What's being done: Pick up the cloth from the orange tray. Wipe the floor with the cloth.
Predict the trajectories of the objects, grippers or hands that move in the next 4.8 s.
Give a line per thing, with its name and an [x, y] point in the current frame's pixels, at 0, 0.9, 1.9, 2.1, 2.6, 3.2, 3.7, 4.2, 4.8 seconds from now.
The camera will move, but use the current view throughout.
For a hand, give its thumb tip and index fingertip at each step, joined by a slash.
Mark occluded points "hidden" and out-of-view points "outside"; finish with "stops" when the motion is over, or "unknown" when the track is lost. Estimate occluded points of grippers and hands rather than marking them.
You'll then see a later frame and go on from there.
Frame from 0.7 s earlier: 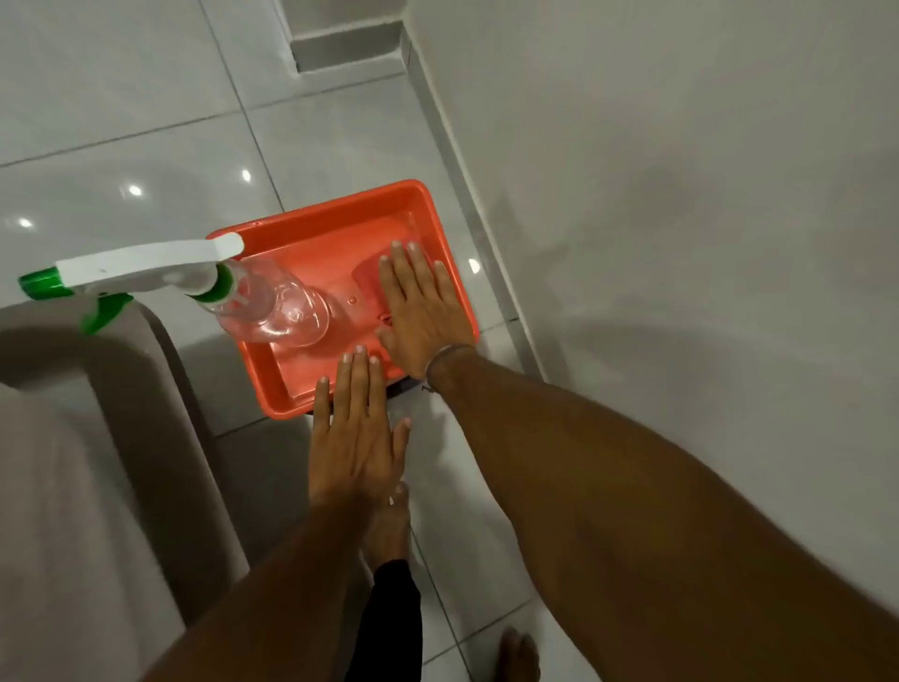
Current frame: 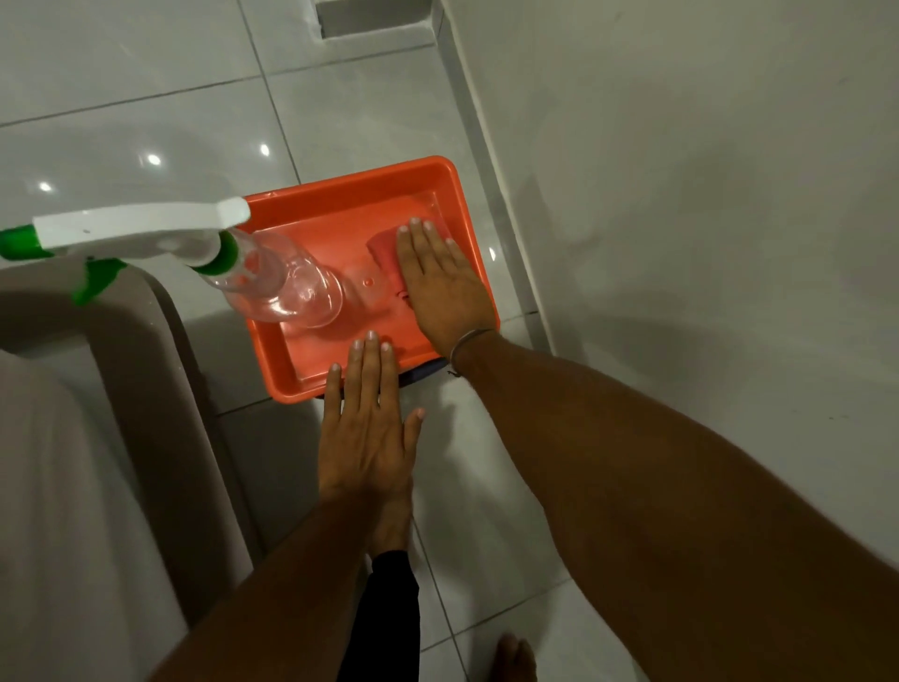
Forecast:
folded red cloth: [403, 255] [547, 540] [532, 419] [539, 439] [539, 438] [547, 464] [554, 481] [552, 474] [550, 470]
left hand: [417, 404]/[379, 346] [543, 584]/[505, 537] [490, 502]/[470, 470] stops
right hand: [414, 281]/[410, 228] [546, 561]/[549, 521] [528, 438]/[534, 406] [534, 457]/[540, 427] [538, 460]/[544, 433] [548, 486]/[554, 461] [552, 496]/[557, 470] [550, 493]/[558, 467] [543, 490]/[553, 465]

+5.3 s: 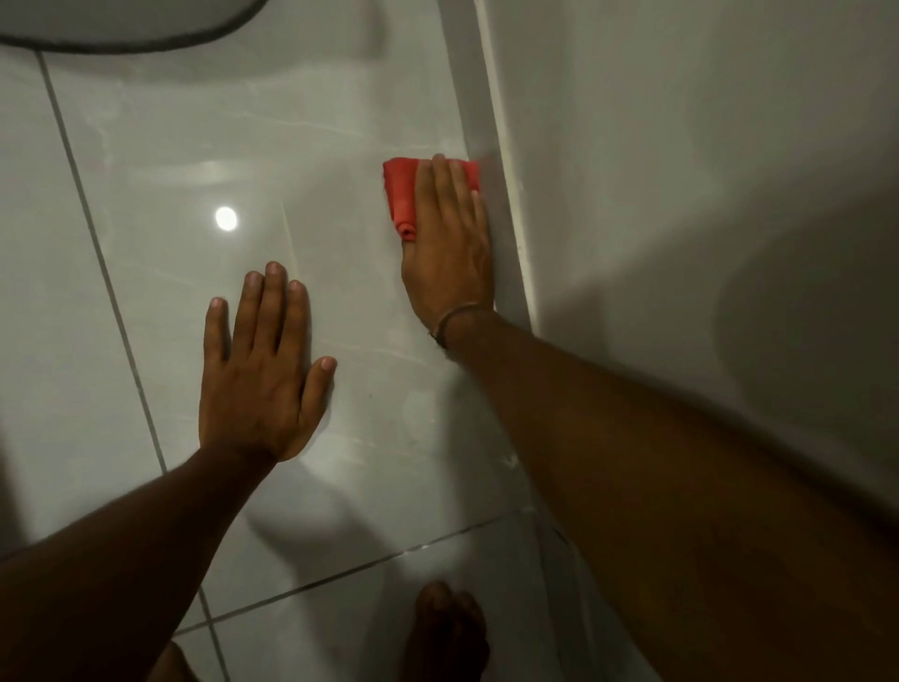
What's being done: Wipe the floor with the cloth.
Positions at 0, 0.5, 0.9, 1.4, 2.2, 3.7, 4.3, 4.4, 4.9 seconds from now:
folded red cloth: [427, 193] [483, 453] [473, 411] [478, 441] [471, 412] [468, 388] [454, 321] [448, 300] [422, 191]
left hand: [322, 355]/[282, 282] [320, 356]/[283, 282] [320, 354]/[282, 280] [319, 353]/[281, 279] [321, 354]/[280, 281] [321, 354]/[283, 280] [323, 355]/[285, 281] [324, 353]/[287, 283] [184, 322]/[51, 131]
right hand: [411, 225]/[437, 167] [477, 480]/[489, 432] [463, 444]/[482, 393] [462, 467]/[482, 415] [447, 433]/[471, 381] [450, 410]/[467, 357] [444, 338]/[454, 289] [444, 319]/[450, 270] [420, 235]/[445, 93]

